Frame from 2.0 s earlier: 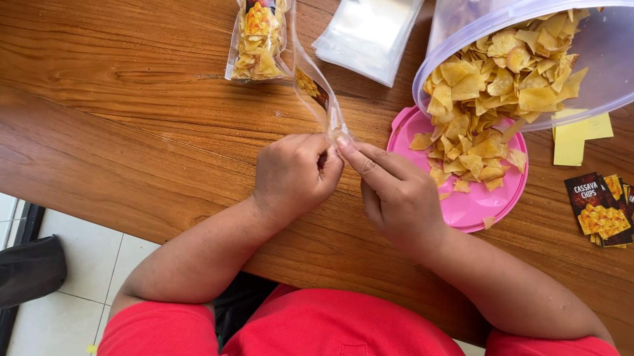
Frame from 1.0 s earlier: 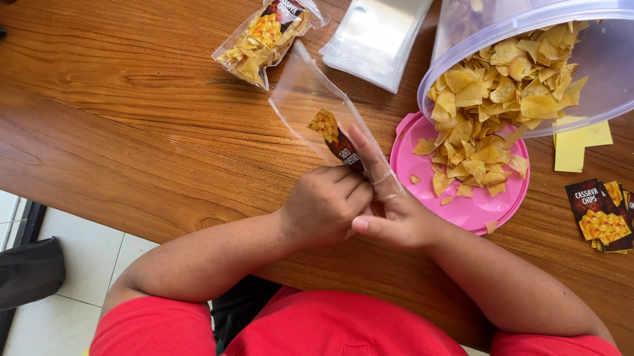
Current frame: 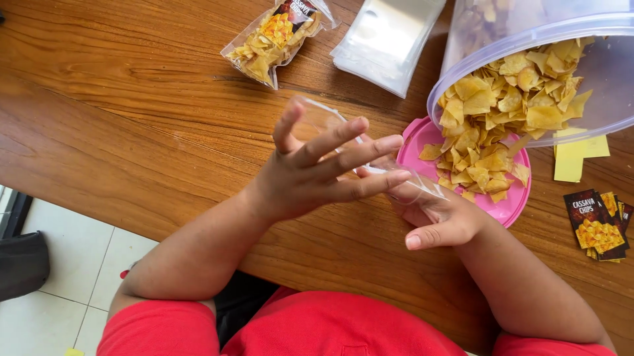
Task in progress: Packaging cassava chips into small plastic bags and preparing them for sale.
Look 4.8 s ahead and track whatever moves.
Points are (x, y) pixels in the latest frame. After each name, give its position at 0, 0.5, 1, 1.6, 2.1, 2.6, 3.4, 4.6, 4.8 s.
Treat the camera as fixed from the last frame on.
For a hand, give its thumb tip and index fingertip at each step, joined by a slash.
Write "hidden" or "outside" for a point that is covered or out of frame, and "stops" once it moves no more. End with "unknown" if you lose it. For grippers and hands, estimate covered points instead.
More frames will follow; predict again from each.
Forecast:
clear zip bag with cassava chips label: (367, 163) (371, 173) (376, 176) (366, 160) (370, 180) (375, 176) (375, 178) (335, 161) (334, 163)
small pinch of cassava chips: hidden hidden hidden hidden hidden (497, 178) (495, 179) (358, 159) (351, 159)
left hand: (391, 177)/(405, 176) (362, 152)/(376, 165) (390, 211)/(402, 164) (377, 187)/(371, 127) (380, 205)/(381, 138) (381, 202)/(384, 136) (381, 205)/(386, 138) (368, 195)/(331, 123) (364, 201)/(328, 118)
right hand: (408, 244)/(381, 184) (390, 259)/(371, 162) (393, 251)/(375, 183) (523, 192)/(548, 136) (481, 199)/(488, 157) (477, 206)/(495, 151) (485, 186)/(496, 163) (444, 198)/(481, 148) (452, 186)/(471, 154)

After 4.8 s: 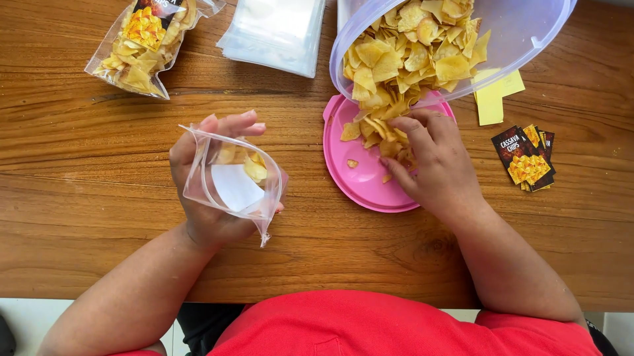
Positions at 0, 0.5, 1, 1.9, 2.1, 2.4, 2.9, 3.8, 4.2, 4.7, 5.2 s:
clear zip bag with cassava chips label: (236, 176) (273, 164) (281, 167) (266, 161) (211, 126) (152, 120) (226, 161) (202, 162) (255, 179) (267, 177) (263, 172)
bunch of cassava chips: (394, 148) (411, 132) (432, 131) (334, 144) (211, 156) (189, 165) (210, 197) hidden hidden hidden hidden
small cassava chip fragment: hidden hidden hidden (307, 206) (307, 206) (322, 195) hidden hidden hidden hidden hidden
left hand: (285, 206)/(209, 130) (297, 190)/(254, 123) (314, 192)/(288, 123) (305, 188)/(265, 116) (234, 167)/(174, 74) (115, 118)/(180, 69) (207, 164)/(267, 124) (231, 216)/(189, 99) (296, 222)/(254, 114) (304, 215)/(281, 122) (302, 209)/(277, 120)
right hand: (385, 159)/(394, 122) (414, 143)/(412, 126) (427, 153)/(435, 121) (331, 152)/(309, 127) (338, 187)/(337, 170) (328, 192)/(331, 184) (324, 151)/(332, 157) (447, 75)/(458, 51) (403, 95)/(411, 19) (423, 51)/(415, 32) outside

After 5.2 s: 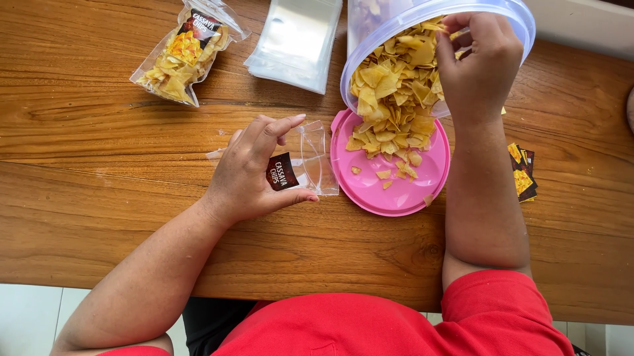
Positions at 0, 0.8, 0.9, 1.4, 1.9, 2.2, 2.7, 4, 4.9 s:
long yellow cassava chip: hidden (420, 65) (417, 67) (435, 39) (348, 123) (310, 150) hidden hidden hidden
left hand: (317, 198)/(300, 119) (316, 197)/(299, 118) (317, 198)/(300, 118) (317, 205)/(292, 112) (316, 181)/(285, 107) (319, 178)/(286, 107) (317, 188)/(290, 109) (315, 190)/(300, 116) (318, 205)/(314, 133)
right hand: (441, 32)/(445, 29) (410, 65)/(409, 53) (406, 70)/(405, 55) (427, 43)/(440, 37) (352, 127)/(360, 115) (327, 145)/(316, 133) (305, 196)/(307, 166) (396, 74)/(419, 78) (422, 19)/(420, 19)

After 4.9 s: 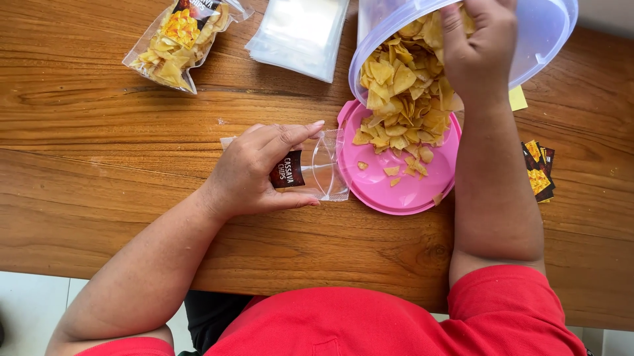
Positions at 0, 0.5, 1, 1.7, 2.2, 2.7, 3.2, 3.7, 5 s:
clear zip bag with cassava chips label: (292, 165) (290, 165) (275, 146) (259, 182) (263, 205) (253, 206) (248, 223) (310, 115) (306, 146)
round yellow cassava chip: hidden (446, 15) (431, 31) (269, 175) (276, 203) (275, 206) (245, 234) hidden hidden
left hand: (320, 204)/(318, 127) (321, 202)/(319, 127) (271, 180)/(295, 107) (251, 173)/(313, 144) (275, 188)/(313, 208) (262, 171)/(309, 208) (275, 178)/(284, 227) (143, 146)/(283, 95) (251, 129)/(276, 138)
right hand: outside (457, 22)/(472, 9) (442, 35)/(452, 19) (353, 131)/(349, 126) (329, 216)/(286, 192) (328, 212)/(286, 178) (301, 246)/(272, 222) (343, 136)/(379, 94) (334, 201)/(299, 165)

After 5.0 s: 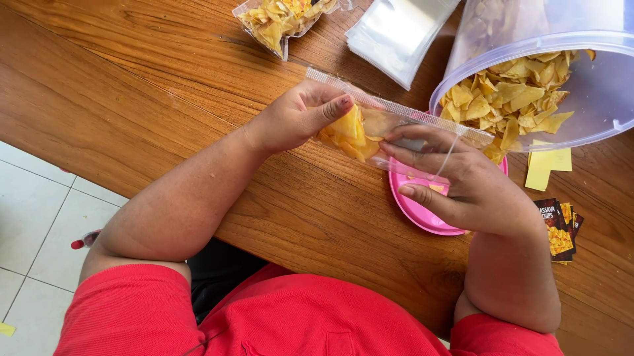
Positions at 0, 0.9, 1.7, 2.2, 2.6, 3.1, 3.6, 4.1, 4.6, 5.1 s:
clear zip bag with cassava chips label: (394, 133) (375, 97) (380, 103) (380, 101) (384, 102) (392, 112) (398, 124) (387, 135) (398, 135) (383, 105)
yellow cassava chip: hidden hidden hidden (520, 93) (503, 131) (464, 125) (413, 128) hidden hidden hidden
left hand: (350, 102)/(361, 120) (338, 89)/(335, 78) (343, 92)/(340, 87) (344, 90)/(340, 87) (347, 90)/(343, 88) (351, 100)/(352, 93) (358, 120)/(371, 110) (362, 124)/(377, 118) (363, 122)/(377, 111) (340, 88)/(354, 82)
right hand: (406, 190)/(383, 148) (479, 172)/(468, 118) (480, 87)/(484, 61) (503, 68)/(504, 64) (509, 141)/(548, 122) (471, 128)/(502, 116) (433, 126)/(446, 126) (422, 148)/(392, 137) (427, 154)/(410, 134) (521, 145)/(523, 132)

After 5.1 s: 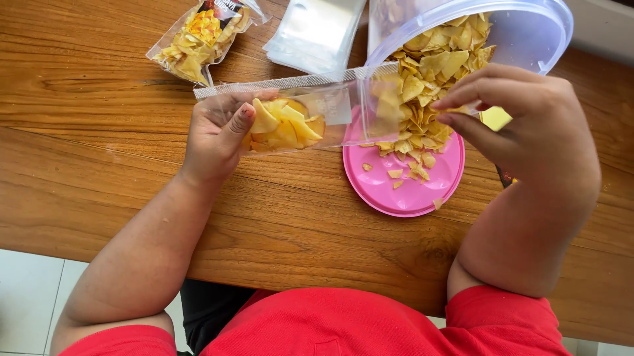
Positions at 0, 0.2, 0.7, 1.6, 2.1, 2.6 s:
clear zip bag with cassava chips label: (302, 113) (292, 103) (296, 104) stops
yellow cassava chip: hidden hidden hidden (463, 17) (447, 29) hidden
right hand: (439, 119)/(436, 107) (436, 76)/(455, 38) (433, 55)/(456, 26) (466, 14)/(475, 18) (458, 26)/(481, 18) (427, 47)/(436, 23)

